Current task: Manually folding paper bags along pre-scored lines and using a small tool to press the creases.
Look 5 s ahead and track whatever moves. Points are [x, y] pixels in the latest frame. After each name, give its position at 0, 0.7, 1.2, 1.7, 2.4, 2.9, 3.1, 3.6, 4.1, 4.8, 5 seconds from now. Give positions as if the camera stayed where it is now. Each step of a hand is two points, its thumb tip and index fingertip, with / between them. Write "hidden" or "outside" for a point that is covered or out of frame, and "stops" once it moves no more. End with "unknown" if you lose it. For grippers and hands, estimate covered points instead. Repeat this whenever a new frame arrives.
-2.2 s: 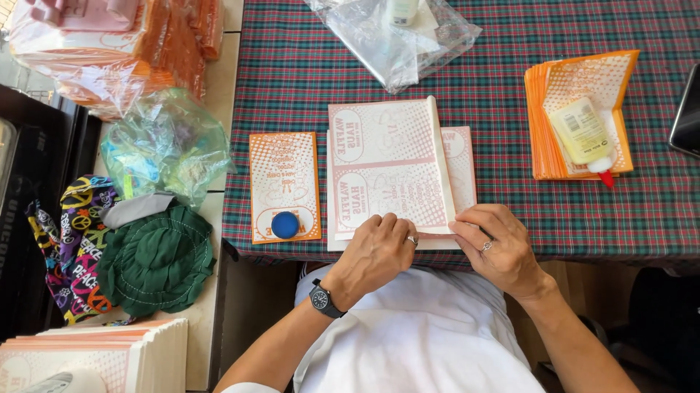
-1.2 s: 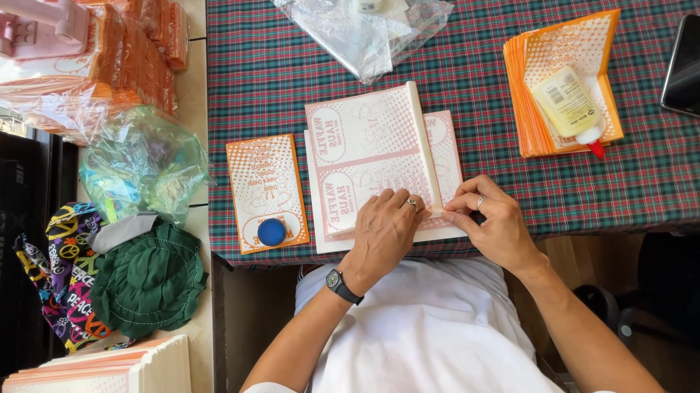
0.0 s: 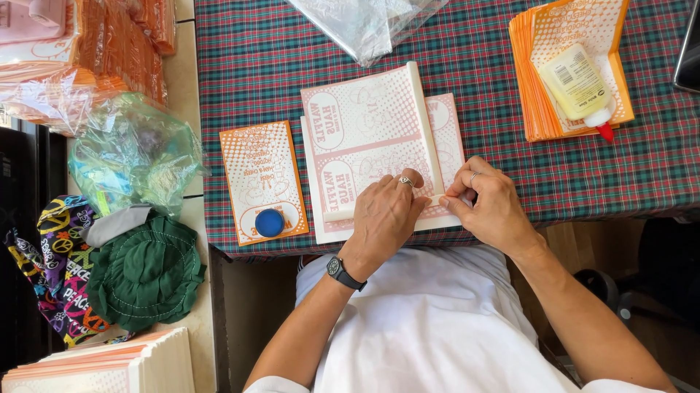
small round blue creasing tool: [269, 223] [269, 223] [269, 223] [269, 223] [269, 223] [269, 223] [269, 223] [269, 223] [269, 223] [287, 231] [292, 234]
left hand: [423, 198]/[416, 185] [428, 199]/[416, 179] [395, 211]/[384, 198] [340, 218]/[331, 227] [336, 215]/[329, 230] [335, 214]/[328, 229] [335, 216]/[328, 229] [347, 239]/[355, 220] [354, 229]/[348, 212] [386, 233]/[383, 214] [312, 233]/[307, 218]
right hand: [447, 202]/[449, 200] [458, 217]/[441, 223] [422, 246]/[413, 214] [413, 244]/[403, 215] [414, 238]/[401, 213] [415, 237]/[403, 213] [415, 236]/[404, 212] [412, 241]/[403, 211] [403, 242]/[392, 217] [407, 239]/[393, 216] [410, 239]/[395, 217]

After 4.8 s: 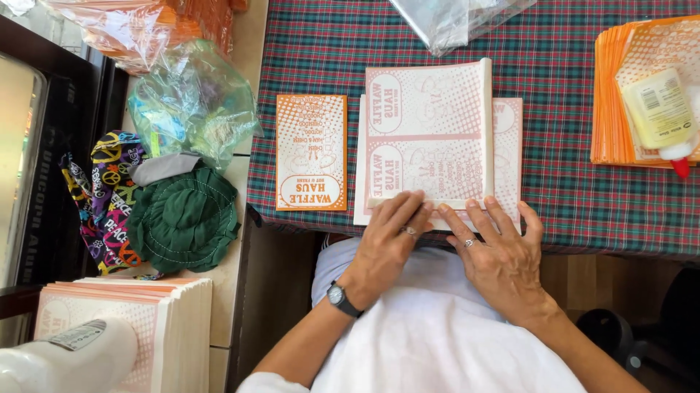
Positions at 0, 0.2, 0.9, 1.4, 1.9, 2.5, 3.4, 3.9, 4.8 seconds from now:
orange and white Waffle Haus paper bag: [429, 136] [429, 135] [426, 140] [427, 136] [425, 136] [424, 135] [427, 135] [426, 136] [407, 145]
small round blue creasing tool: [329, 204] [334, 207] [442, 213] hidden hidden hidden [455, 209] [496, 211] [480, 106]
left hand: [432, 223]/[433, 204] [355, 210]/[354, 193] [460, 221]/[461, 204] [468, 216]/[469, 200] [457, 223]/[457, 207] [472, 223]/[472, 206] [439, 230]/[430, 205] [439, 230]/[428, 206] [456, 234]/[458, 220]
right hand: [448, 234]/[440, 208] [451, 235]/[442, 209] [493, 243]/[495, 190] [502, 239]/[492, 186] [504, 238]/[488, 190] [504, 235]/[486, 191] [435, 224]/[449, 203] [476, 216]/[487, 210] [456, 112]/[470, 100]

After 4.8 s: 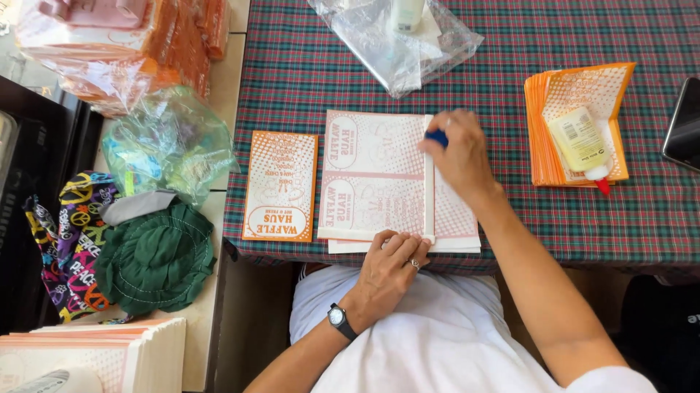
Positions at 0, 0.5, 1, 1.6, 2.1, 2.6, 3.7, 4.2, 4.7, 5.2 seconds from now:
orange and white Waffle Haus paper bag: [378, 175] [368, 195] [382, 251] [382, 252] [380, 260] [382, 259] [416, 132] [398, 182] stops
small round blue creasing tool: [437, 139] [457, 157] stops
left hand: [428, 253]/[428, 241] [403, 249]/[416, 250] [405, 231]/[405, 208] [390, 223]/[388, 216] [383, 215]/[373, 217] [384, 224]/[377, 213] [403, 199]/[405, 185] [373, 241]/[381, 235] [378, 236]/[378, 236] [381, 230]/[390, 204]
right hand: [420, 145]/[431, 134] [456, 175]/[458, 201] [429, 233]/[418, 222] [433, 264]/[426, 243] [437, 260]/[433, 254] [448, 256]/[448, 246] [461, 194]/[463, 195] [428, 232]/[419, 234] stops

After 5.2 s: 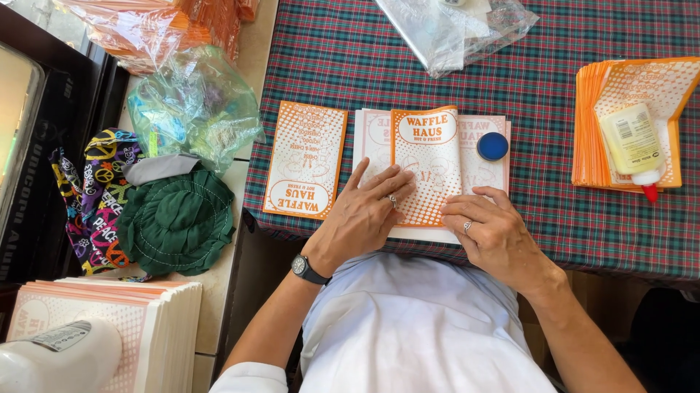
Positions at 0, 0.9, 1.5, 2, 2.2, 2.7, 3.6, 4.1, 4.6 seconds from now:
orange and white Waffle Haus paper bag: [427, 167] [425, 164] [425, 165] [427, 165] [426, 166] [425, 163] [425, 172] [425, 182] [375, 184]
small round blue creasing tool: [492, 146] [440, 204] [462, 214] [453, 106] [444, 158] [482, 202] [505, 209] [473, 100] [555, 186]
left hand: [403, 215]/[416, 188] [404, 218]/[411, 187] [406, 223]/[418, 206] [395, 205]/[420, 175] [400, 221]/[409, 161] [404, 218]/[406, 162] [399, 224]/[407, 194] [398, 254]/[407, 204] [324, 174]/[326, 166]
right hand: [448, 224]/[442, 226] [424, 211]/[430, 207] [449, 218]/[455, 211] [440, 105]/[447, 99] [430, 160]/[436, 152] [468, 208]/[476, 199] [492, 208]/[499, 202] [456, 99]/[464, 90] [546, 183]/[549, 184]

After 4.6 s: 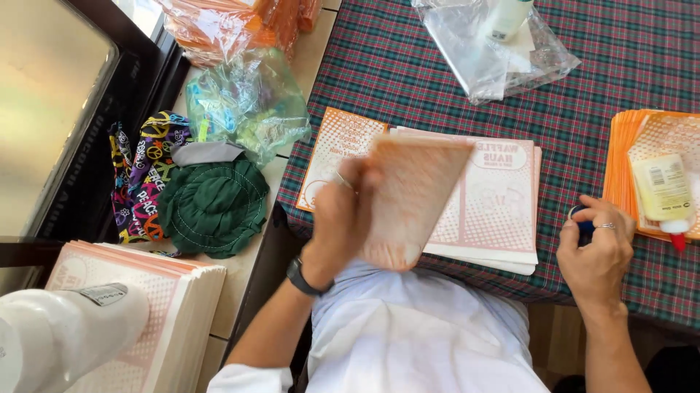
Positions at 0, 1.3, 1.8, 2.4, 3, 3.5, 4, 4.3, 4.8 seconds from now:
orange and white Waffle Haus paper bag: [413, 196] [349, 162] stops
stack of unfolded printed paper sheets: [460, 200] [465, 196] stops
left hand: [367, 180]/[369, 173] [395, 243]/[398, 196] [397, 242]/[399, 194] [398, 246]/[397, 185] [443, 211]/[418, 138] [472, 268]/[502, 229] [479, 258]/[500, 222] [419, 252]/[402, 186] [389, 239]/[396, 201]
right hand: [574, 220]/[578, 220] [513, 275]/[537, 243] [511, 279]/[539, 238] [493, 152]/[510, 146] [519, 196]/[554, 169] [495, 152]/[510, 134] [494, 152]/[503, 148] [539, 188]/[555, 165] [511, 276]/[534, 229]

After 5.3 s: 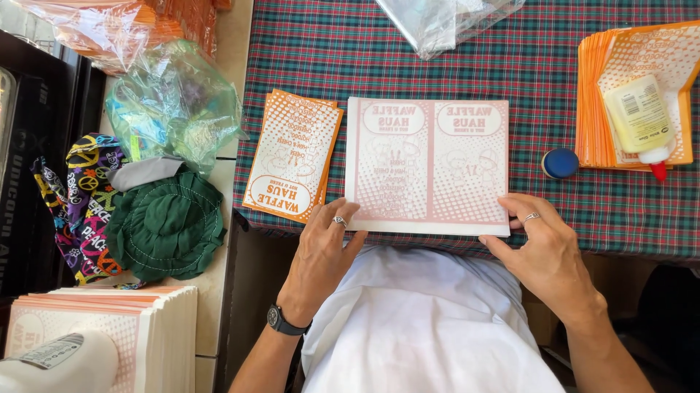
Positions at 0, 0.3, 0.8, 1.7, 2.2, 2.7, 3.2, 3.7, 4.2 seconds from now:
left hand: [363, 228]/[355, 206] [362, 227]/[351, 220] [362, 228]/[352, 219] [362, 228]/[352, 217] [361, 230]/[349, 197] [362, 228]/[349, 215] [356, 229]/[337, 234] [356, 227]/[346, 224] [355, 228]/[346, 224]
right hand: [489, 240]/[502, 199] [486, 241]/[503, 206] [484, 240]/[504, 218] [487, 243]/[504, 226] [479, 253]/[502, 214] [492, 241]/[501, 227] stops

